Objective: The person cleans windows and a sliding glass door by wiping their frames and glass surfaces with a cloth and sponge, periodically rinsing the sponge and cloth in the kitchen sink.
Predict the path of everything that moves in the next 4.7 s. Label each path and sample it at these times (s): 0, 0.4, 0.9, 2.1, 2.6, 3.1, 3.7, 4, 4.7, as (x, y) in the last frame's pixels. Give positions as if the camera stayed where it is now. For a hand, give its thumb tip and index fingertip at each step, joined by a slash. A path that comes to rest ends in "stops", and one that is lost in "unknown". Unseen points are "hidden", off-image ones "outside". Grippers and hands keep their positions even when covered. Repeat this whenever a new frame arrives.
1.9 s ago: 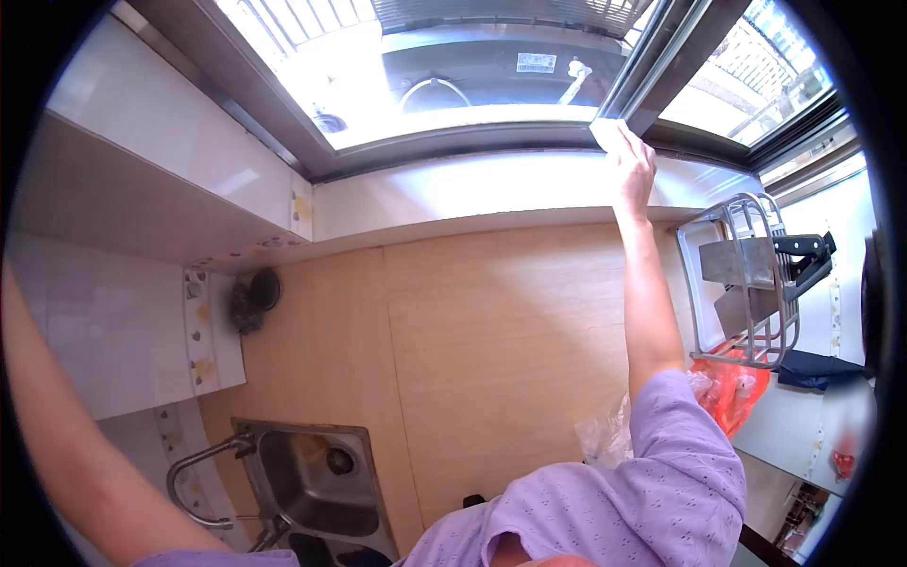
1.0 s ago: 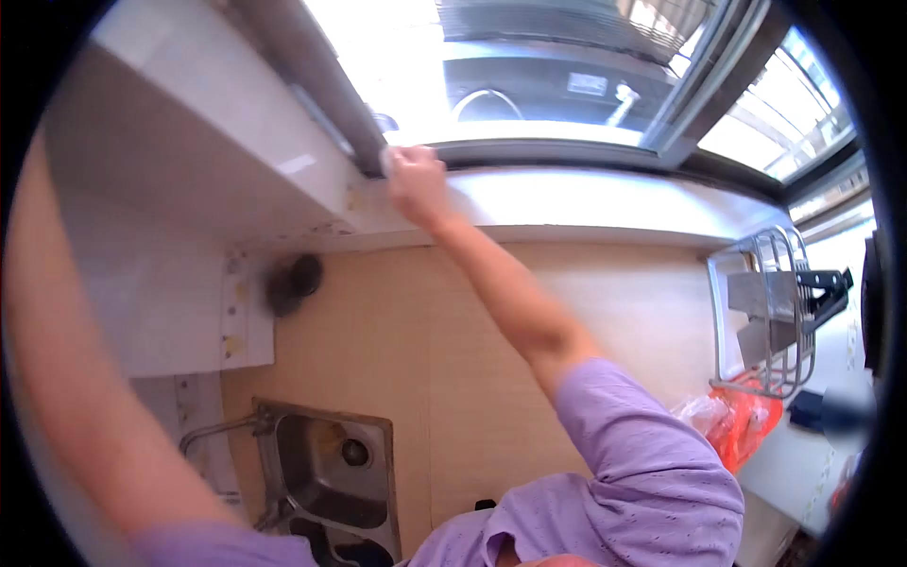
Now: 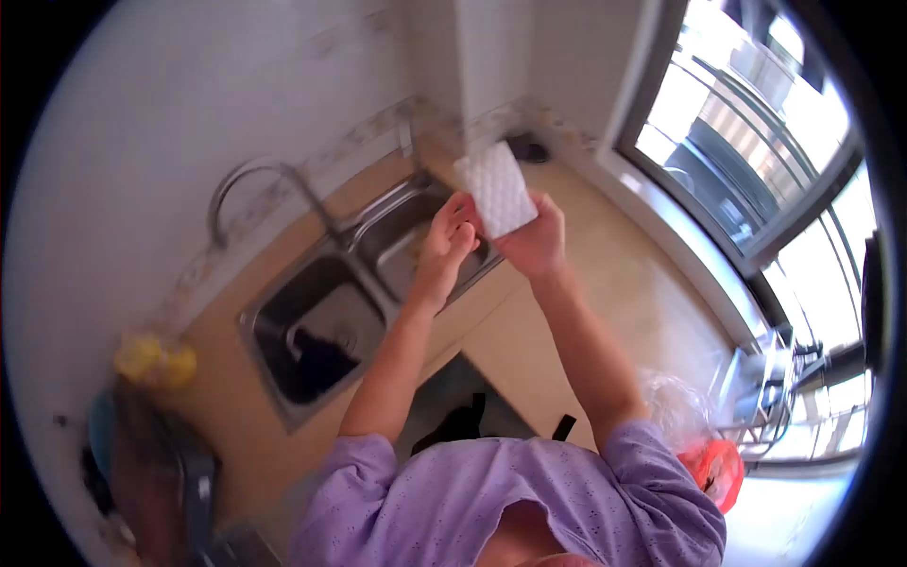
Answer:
white sponge: (497, 189) (328, 353) (283, 348) (282, 336) (289, 332) (309, 343) (306, 350) (322, 333) (314, 339)
left hand: (465, 223)/(466, 203) (326, 348)/(330, 340) (285, 344)/(286, 339) (282, 331)/(283, 329) (288, 327)/(286, 322) (304, 340)/(308, 334) (296, 343)/(300, 340) (315, 332)/(314, 330) (312, 334)/(304, 332)
right hand: (527, 192)/(489, 178) (364, 352)/(362, 348) (383, 270)/(388, 272) (348, 186)/(352, 177) (205, 244)/(212, 231) (224, 252)/(230, 242) (282, 323)/(283, 322) (345, 265)/(347, 262) (366, 188)/(377, 191)

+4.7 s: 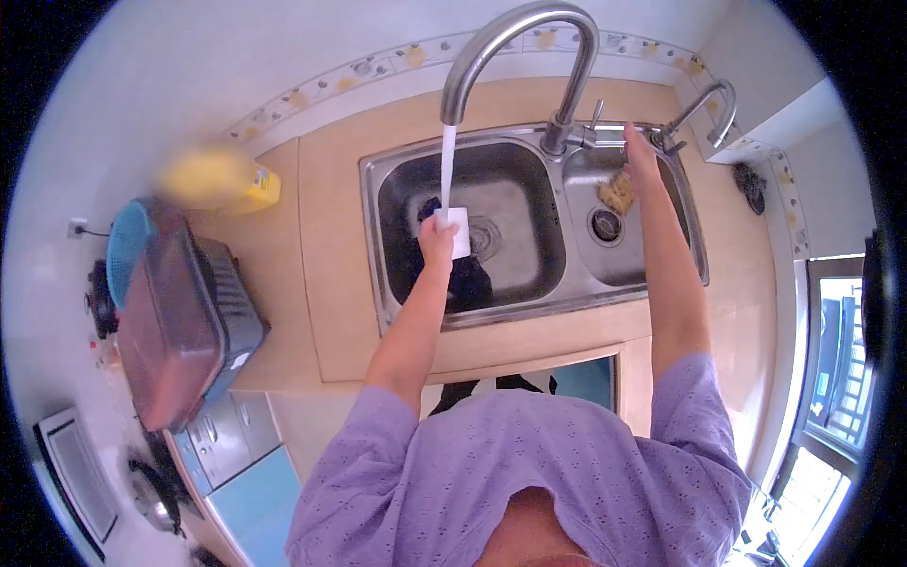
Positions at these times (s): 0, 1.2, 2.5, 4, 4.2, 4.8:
white sponge: (453, 232) (477, 243) hidden hidden hidden hidden
dark blue cloth: (465, 278) (465, 278) (473, 282) (487, 230) (480, 271) (480, 270)
left hand: (454, 226)/(444, 217) (471, 246)/(471, 214) (466, 262)/(466, 244) (482, 261)/(481, 258) (455, 258)/(452, 255) (480, 248)/(470, 234)
right hand: (629, 122)/(625, 125) (489, 253)/(494, 230) (520, 291)/(528, 279) (485, 172)/(500, 146) (501, 226)/(510, 214) (485, 251)/(481, 255)

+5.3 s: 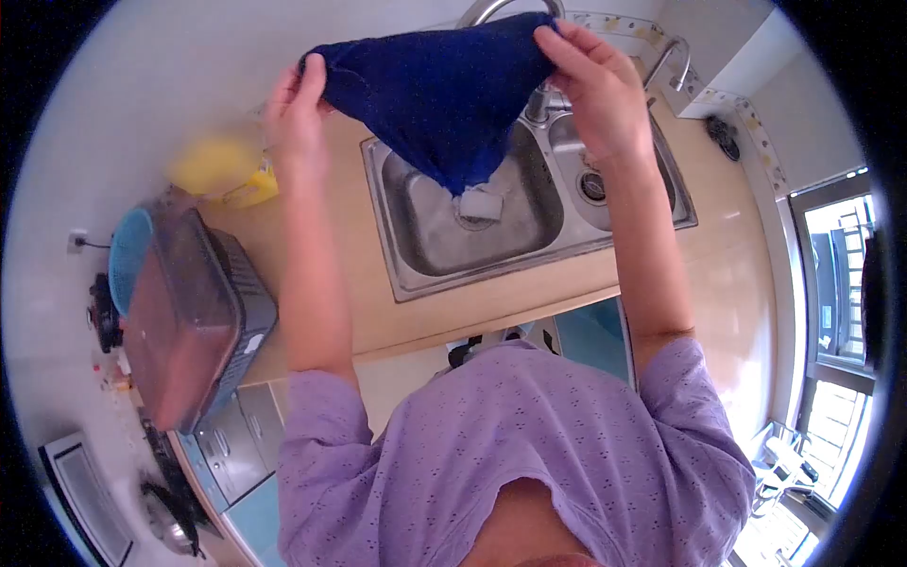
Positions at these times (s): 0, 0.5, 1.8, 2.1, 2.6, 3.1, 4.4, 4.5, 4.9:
dark blue cloth: (439, 99) (461, 155) (479, 207) (471, 177) (460, 220) (488, 180) (447, 186) (447, 196) (431, 163)
left hand: (315, 61)/(327, 62) (393, 134)/(395, 129) (468, 181)/(456, 178) (441, 142)/(430, 154) (485, 211)/(470, 179) (469, 168)/(469, 149) (463, 164)/(446, 151) (459, 153)/(451, 155) (409, 160)/(439, 165)
right hand: (555, 38)/(537, 31) (545, 82)/(537, 74) (484, 175)/(491, 158) (520, 130)/(513, 122) (461, 187)/(459, 173) (514, 183)/(502, 198) (450, 225)/(455, 211) (435, 206)/(435, 198) (460, 150)/(448, 123)

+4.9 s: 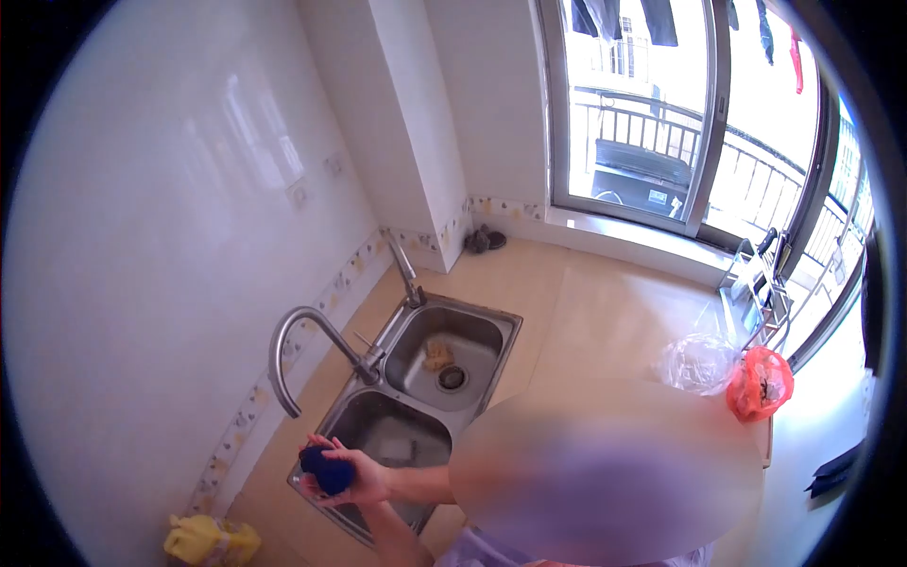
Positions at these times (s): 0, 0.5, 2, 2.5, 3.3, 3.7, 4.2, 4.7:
dark blue cloth: (327, 469) (343, 457) (334, 455) (370, 454) (358, 454) (414, 517) outside hidden
left hand: (318, 474)/(338, 464) (313, 429)/(327, 440) (325, 431)/(335, 425) (385, 428)/(389, 426) (354, 423)/(358, 421) (420, 486)/(415, 467) (621, 460)/(634, 453) unknown
right hand: (327, 456)/(312, 444) (359, 480)/(360, 465) (341, 499)/(334, 494) (367, 500)/(367, 500) (359, 496)/(352, 496) (336, 549)/(325, 542) outside unknown

